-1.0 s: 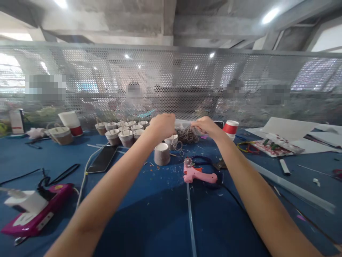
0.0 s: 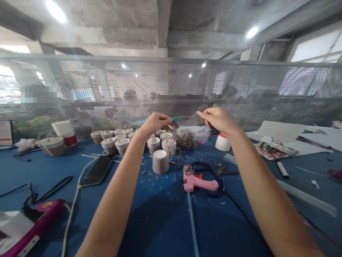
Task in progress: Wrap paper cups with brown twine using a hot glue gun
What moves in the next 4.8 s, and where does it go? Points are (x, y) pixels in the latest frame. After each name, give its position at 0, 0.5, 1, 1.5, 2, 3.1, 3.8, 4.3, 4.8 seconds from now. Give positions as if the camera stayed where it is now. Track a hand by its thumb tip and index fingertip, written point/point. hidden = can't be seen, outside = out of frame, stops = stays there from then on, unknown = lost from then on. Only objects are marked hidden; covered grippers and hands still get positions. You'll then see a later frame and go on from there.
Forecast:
length of brown twine: (176, 134) (169, 114) (161, 114) (174, 124) (166, 119) (175, 125) (175, 143) (177, 142) (177, 141)
left hand: (174, 121)/(174, 125) (139, 98)/(142, 104) (150, 96)/(153, 103) (174, 102)/(175, 107) (134, 107)/(134, 109) (142, 113)/(144, 115) (174, 124)/(168, 129) (172, 124)/(165, 129) (169, 125)/(163, 128)
right hand: (199, 113)/(204, 121) (212, 114)/(209, 121) unknown

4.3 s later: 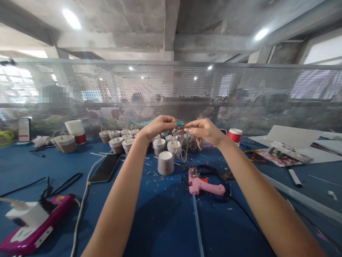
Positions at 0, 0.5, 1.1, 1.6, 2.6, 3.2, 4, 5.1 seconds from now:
length of brown twine: (183, 143) (183, 142) (183, 147) (182, 144) (185, 135) (185, 134) (188, 126) (191, 134)
left hand: (179, 126)/(172, 130) (176, 127)/(170, 129) (176, 124)/(170, 129) (177, 122)/(172, 127) (181, 128)/(186, 125) (184, 127)/(186, 118) (166, 119)/(166, 113) (141, 136)/(143, 133)
right hand: (187, 131)/(181, 130) (188, 131)/(180, 130) (184, 138)/(177, 134) (183, 137)/(178, 134) (186, 127)/(185, 126) (187, 126)/(193, 119) (193, 123)/(199, 118) (198, 124)/(200, 122)

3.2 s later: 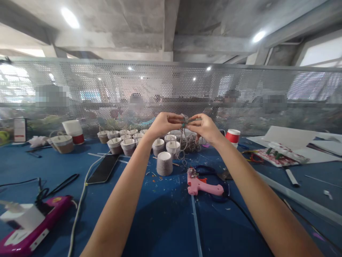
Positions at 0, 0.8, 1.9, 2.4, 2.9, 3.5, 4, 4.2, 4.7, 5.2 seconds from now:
length of brown twine: (184, 134) (187, 127) (190, 135) (191, 137) (187, 138) (187, 139) (189, 144) (189, 144) (193, 144) (201, 142)
left hand: (183, 127)/(185, 119) (165, 119)/(165, 113) (140, 137)/(142, 133) (143, 132)/(148, 126) (163, 126)/(168, 119) (183, 122)/(185, 113) (159, 110)/(156, 96) (141, 107)/(135, 92) (120, 107)/(106, 97) (125, 109)/(116, 98)
right hand: (186, 126)/(192, 119) (192, 124)/(197, 118) (197, 125)/(199, 122) (199, 128)/(198, 127) (198, 134)/(195, 136) (190, 129)/(182, 127) (185, 135)/(186, 141) (185, 137)/(188, 144) (191, 137)/(193, 144) (198, 138)/(201, 142)

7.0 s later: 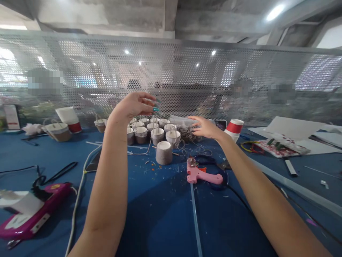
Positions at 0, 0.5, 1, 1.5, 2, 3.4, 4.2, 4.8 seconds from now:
length of brown twine: (155, 132) (151, 148) (152, 149) (181, 138) (176, 139) (186, 143) (182, 142) (171, 147)
left hand: (153, 111)/(157, 102) (148, 132)/(154, 126) (147, 135)/(154, 130) (173, 134)/(175, 124) (158, 134)/(159, 129) (192, 132)/(194, 124) (189, 114)/(194, 115) (169, 143)/(170, 141)
right hand: (195, 133)/(186, 119) (205, 133)/(202, 129) (207, 139)/(205, 135) (191, 122)/(189, 120) (191, 126)/(190, 125) (193, 126)/(195, 123) (190, 137)/(182, 131) (194, 145)/(188, 138)

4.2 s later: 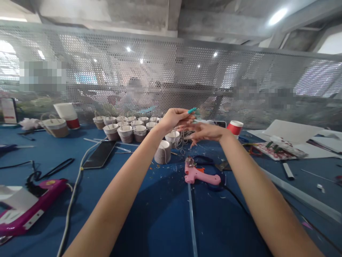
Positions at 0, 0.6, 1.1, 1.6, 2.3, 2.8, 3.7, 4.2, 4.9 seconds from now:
length of brown twine: (181, 141) (170, 146) (170, 146) (177, 146) (190, 143) (190, 143) (196, 140) (197, 120) (193, 119)
left hand: (189, 113)/(194, 114) (167, 142)/(169, 140) (172, 142)/(169, 142) (172, 142)/(170, 140) (163, 151)/(176, 136) (159, 151)/(171, 137) (161, 142)/(170, 134) (176, 119)/(179, 119) (173, 119)/(183, 113)
right hand: (189, 137)/(181, 130) (193, 145)/(187, 138) (202, 142)/(201, 137) (204, 143)/(206, 141) (214, 138)/(218, 138) (214, 137)/(218, 137) (232, 133)/(237, 137) (210, 121)/(216, 126) (202, 118)/(207, 124)

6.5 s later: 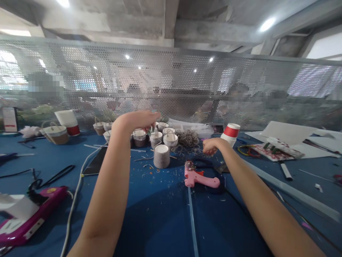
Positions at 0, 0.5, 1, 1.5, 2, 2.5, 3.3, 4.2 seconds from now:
length of brown twine: (182, 151) (185, 151) (186, 150) (186, 139) (179, 142) (147, 135) (148, 136) (178, 126)
left hand: (161, 116)/(154, 127) (150, 120)/(142, 124) (159, 124)/(158, 120) (176, 126)/(178, 128) (149, 111)/(152, 116) (148, 107)/(151, 111) (149, 106)/(152, 109) (147, 113)/(148, 116)
right hand: (204, 157)/(205, 155) (213, 153)/(208, 151) (214, 143)/(210, 142) (200, 135)/(195, 137) (203, 140)/(201, 139) (201, 134)/(200, 123) (176, 140)/(171, 137) (205, 133)/(209, 135)

